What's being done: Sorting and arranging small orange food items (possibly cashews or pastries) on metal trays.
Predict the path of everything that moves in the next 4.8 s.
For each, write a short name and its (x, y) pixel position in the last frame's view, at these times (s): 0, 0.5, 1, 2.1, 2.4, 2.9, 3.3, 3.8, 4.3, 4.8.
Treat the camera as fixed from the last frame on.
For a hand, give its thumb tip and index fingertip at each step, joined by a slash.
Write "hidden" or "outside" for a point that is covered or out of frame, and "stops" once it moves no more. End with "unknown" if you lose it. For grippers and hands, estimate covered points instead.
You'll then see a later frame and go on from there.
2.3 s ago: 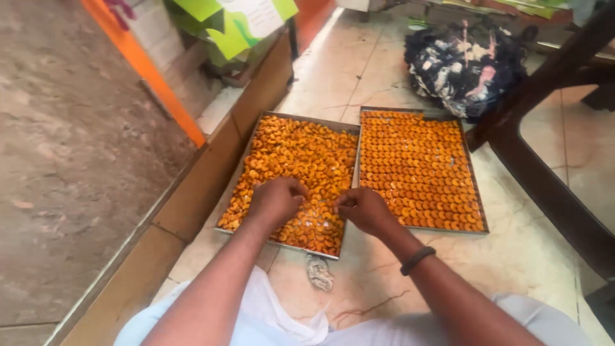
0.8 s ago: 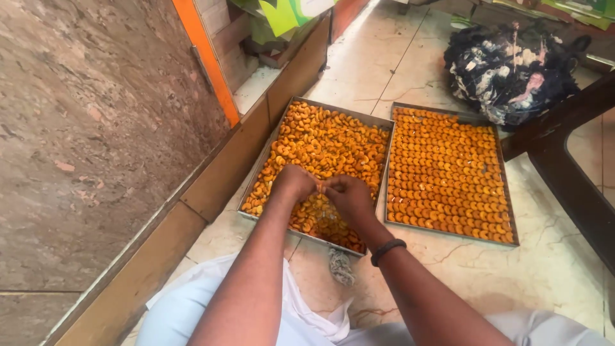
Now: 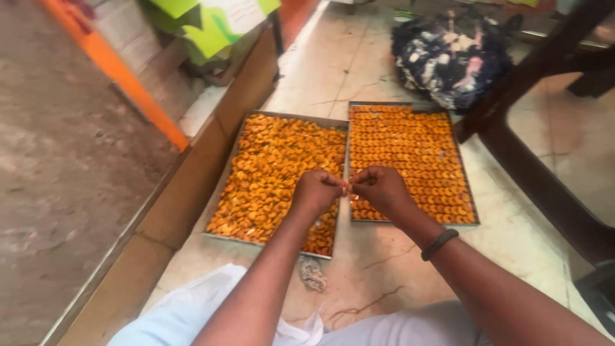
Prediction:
orange cashew-shaped piece: (347, 188) (401, 187) (410, 202) hidden hidden hidden hidden hidden hidden hidden
left hand: (344, 190)/(343, 190) (399, 187)/(395, 186) (409, 203)/(406, 203) (396, 207)/(404, 202) (361, 195)/(367, 194) (274, 218)/(281, 211) (258, 219)/(257, 215) (255, 221)/(255, 215) (259, 213)/(253, 212) (273, 205)/(276, 208)
right hand: (350, 186)/(353, 185) (405, 186)/(405, 184) (412, 204)/(414, 206) (414, 205)/(418, 206) (374, 201)/(378, 197) (287, 217)/(290, 215) (281, 220)/(274, 214) (265, 232)/(271, 223) (266, 222)/(268, 214) (286, 203)/(290, 203)

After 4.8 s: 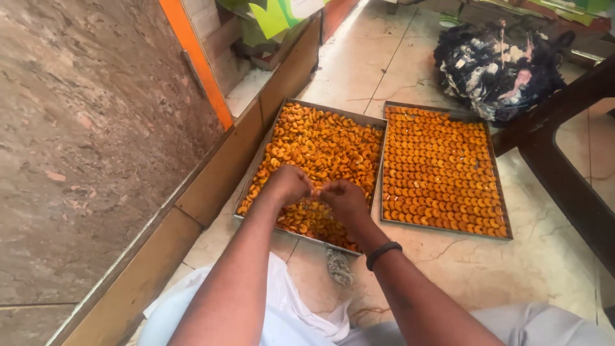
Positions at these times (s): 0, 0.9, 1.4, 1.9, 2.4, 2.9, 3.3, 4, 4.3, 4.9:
orange cashew-shaped piece: (316, 192) (419, 198) (457, 210) hidden hidden hidden hidden hidden hidden hidden
left hand: (307, 192)/(310, 195) (422, 197)/(415, 197) (454, 208)/(451, 209) (448, 213)/(449, 216) (442, 211)/(444, 211) (394, 211)/(390, 206) (288, 200)/(289, 196) (272, 198)/(269, 191) (271, 200)/(269, 194) (291, 193)/(290, 197)
right hand: (319, 191)/(323, 192) (420, 198)/(422, 197) (458, 213)/(458, 215) (453, 216)/(456, 220) (452, 219)/(456, 221) (388, 210)/(390, 206) (305, 214)/(303, 211) (282, 213)/(287, 207) (282, 215)/(290, 212) (301, 197)/(304, 196)

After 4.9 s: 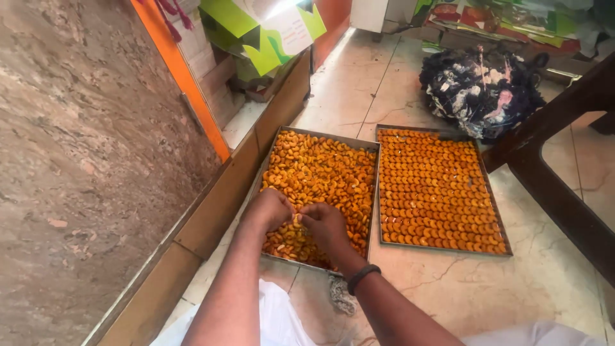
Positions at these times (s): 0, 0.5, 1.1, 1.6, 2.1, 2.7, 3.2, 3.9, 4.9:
orange cashew-shaped piece: (297, 217) (338, 211) (437, 214) (464, 228) hidden hidden hidden hidden hidden
left hand: (289, 214)/(289, 217) (334, 214)/(331, 214) (433, 216)/(429, 215) (460, 230)/(459, 228) (453, 235)/(460, 233) (451, 235)/(456, 233) (415, 216)/(414, 210) (300, 232)/(293, 220) (287, 229)/(280, 222)
right hand: (299, 217)/(303, 215) (342, 210)/(343, 210) (440, 213)/(441, 212) (466, 228)/(467, 229) (461, 232)/(461, 234) (465, 236)/(461, 235) (425, 219)/(426, 216) (307, 238)/(313, 230) (304, 235)/(297, 232)

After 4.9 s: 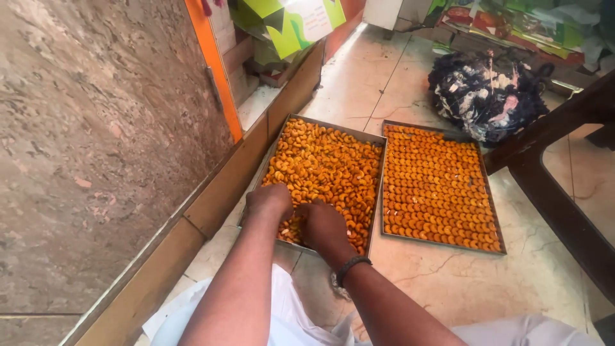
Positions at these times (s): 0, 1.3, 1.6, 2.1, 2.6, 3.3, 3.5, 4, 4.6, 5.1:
orange cashew-shaped piece: hidden (313, 195) (335, 189) (411, 198) (473, 217) hidden hidden hidden hidden hidden
left hand: (286, 212)/(280, 205) (307, 197)/(308, 194) (330, 192)/(330, 189) (409, 200)/(406, 193) (472, 223)/(471, 219) (456, 229)/(461, 229) (454, 229)/(460, 230) (455, 223)/(457, 222) (363, 219)/(361, 215) (303, 216)/(303, 205)
right hand: (304, 219)/(296, 216) (317, 194)/(318, 191) (340, 188)/(340, 189) (413, 197)/(412, 196) (472, 223)/(468, 221) (460, 233)/(460, 232) (460, 233)/(461, 234) (455, 225)/(458, 225) (363, 221)/(362, 218) (314, 226)/(314, 214)

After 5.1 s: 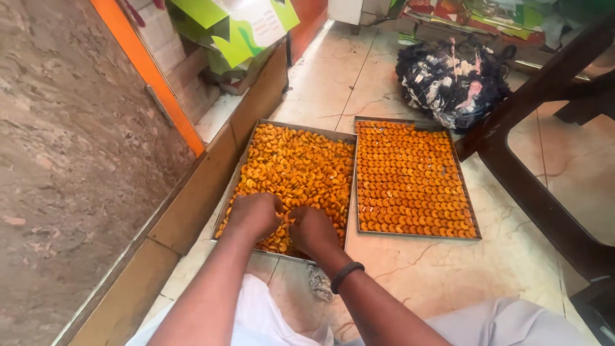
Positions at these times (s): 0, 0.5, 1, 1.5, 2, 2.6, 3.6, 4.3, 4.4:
orange cashew-shaped piece: hidden hidden hidden (288, 214) (294, 209) (352, 202) (443, 225) hidden hidden
left hand: (279, 218)/(279, 208) (272, 216)/(270, 216) (273, 221)/(270, 217) (278, 213)/(281, 210) (290, 207)/(291, 206) (347, 202)/(348, 199) (435, 222)/(443, 221) (432, 230)/(437, 231) (432, 229)/(438, 231)
right hand: (291, 227)/(291, 216) (287, 226)/(286, 224) (288, 227)/(288, 227) (290, 217)/(291, 215) (297, 213)/(299, 213) (356, 206)/(356, 200) (446, 230)/(446, 228) (442, 236)/(442, 231) (443, 234)/(443, 232)

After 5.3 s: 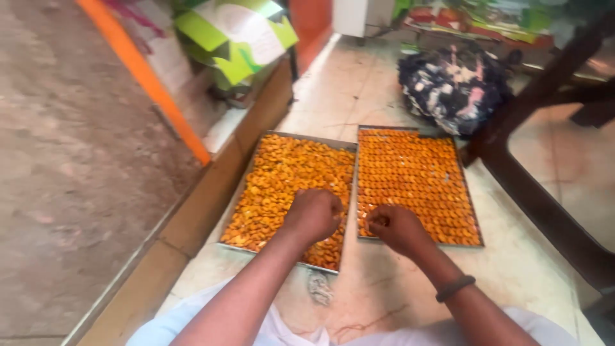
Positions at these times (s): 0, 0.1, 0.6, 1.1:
left hand: (339, 219)/(339, 213) (325, 222)/(324, 214) (301, 218)/(296, 206) (291, 214)/(294, 207)
right hand: (370, 226)/(371, 222) (356, 230)/(358, 227) (305, 231)/(308, 223) (319, 232)/(318, 222)

